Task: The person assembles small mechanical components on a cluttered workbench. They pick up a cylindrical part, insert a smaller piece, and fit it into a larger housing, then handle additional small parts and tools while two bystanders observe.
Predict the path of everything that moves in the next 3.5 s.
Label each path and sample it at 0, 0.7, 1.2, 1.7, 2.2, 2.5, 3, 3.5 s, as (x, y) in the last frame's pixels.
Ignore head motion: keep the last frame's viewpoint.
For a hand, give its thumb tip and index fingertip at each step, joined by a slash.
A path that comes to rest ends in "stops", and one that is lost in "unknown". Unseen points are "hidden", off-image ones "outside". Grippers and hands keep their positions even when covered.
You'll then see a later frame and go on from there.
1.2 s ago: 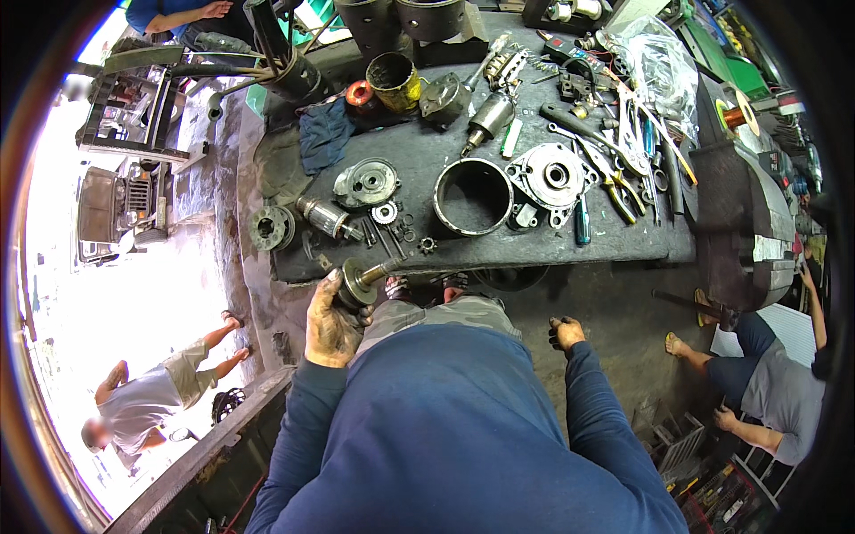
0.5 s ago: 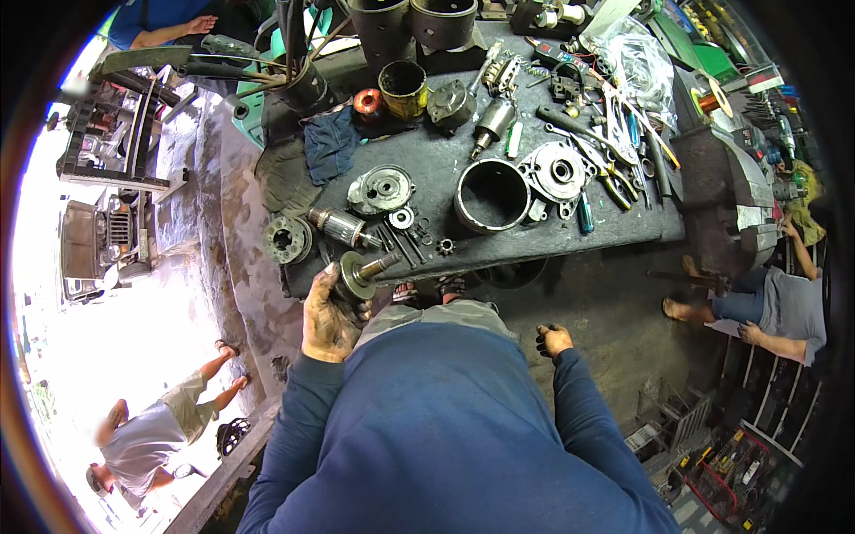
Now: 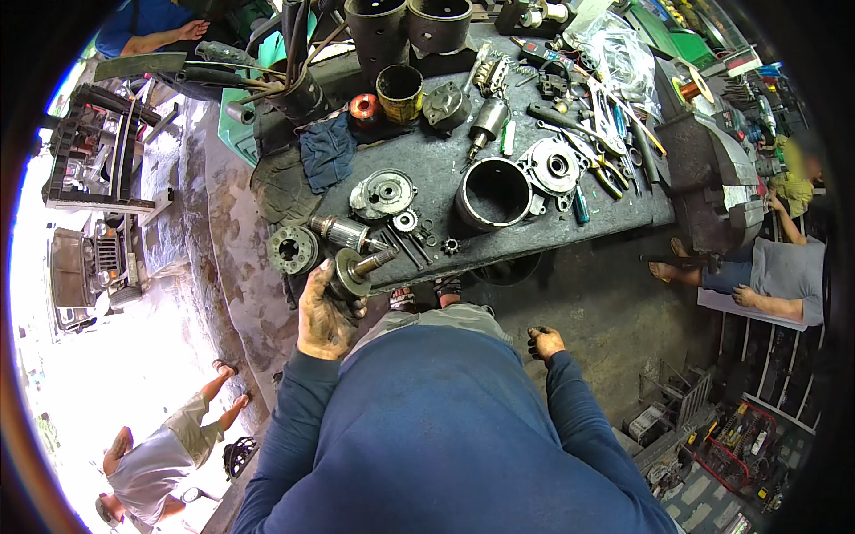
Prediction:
metal drive shaft with round clutch gear: (351, 272) (359, 263) (372, 257) (398, 168) (422, 162) (421, 173) (436, 179) (267, 334)
left hand: (320, 263)/(345, 255) (325, 254)/(350, 246) (341, 247)/(366, 240) (407, 183)/(388, 154) (430, 178)/(409, 148) (426, 193)/(403, 160) (435, 197)/(422, 163) (286, 359)/(268, 313)
right hand: (528, 329)/(529, 333) (528, 328)/(530, 330) (531, 323)/(533, 326) (537, 313)/(539, 316) (547, 321)/(546, 325) (546, 306)/(547, 309) (537, 282)/(539, 286) (503, 325)/(506, 329)

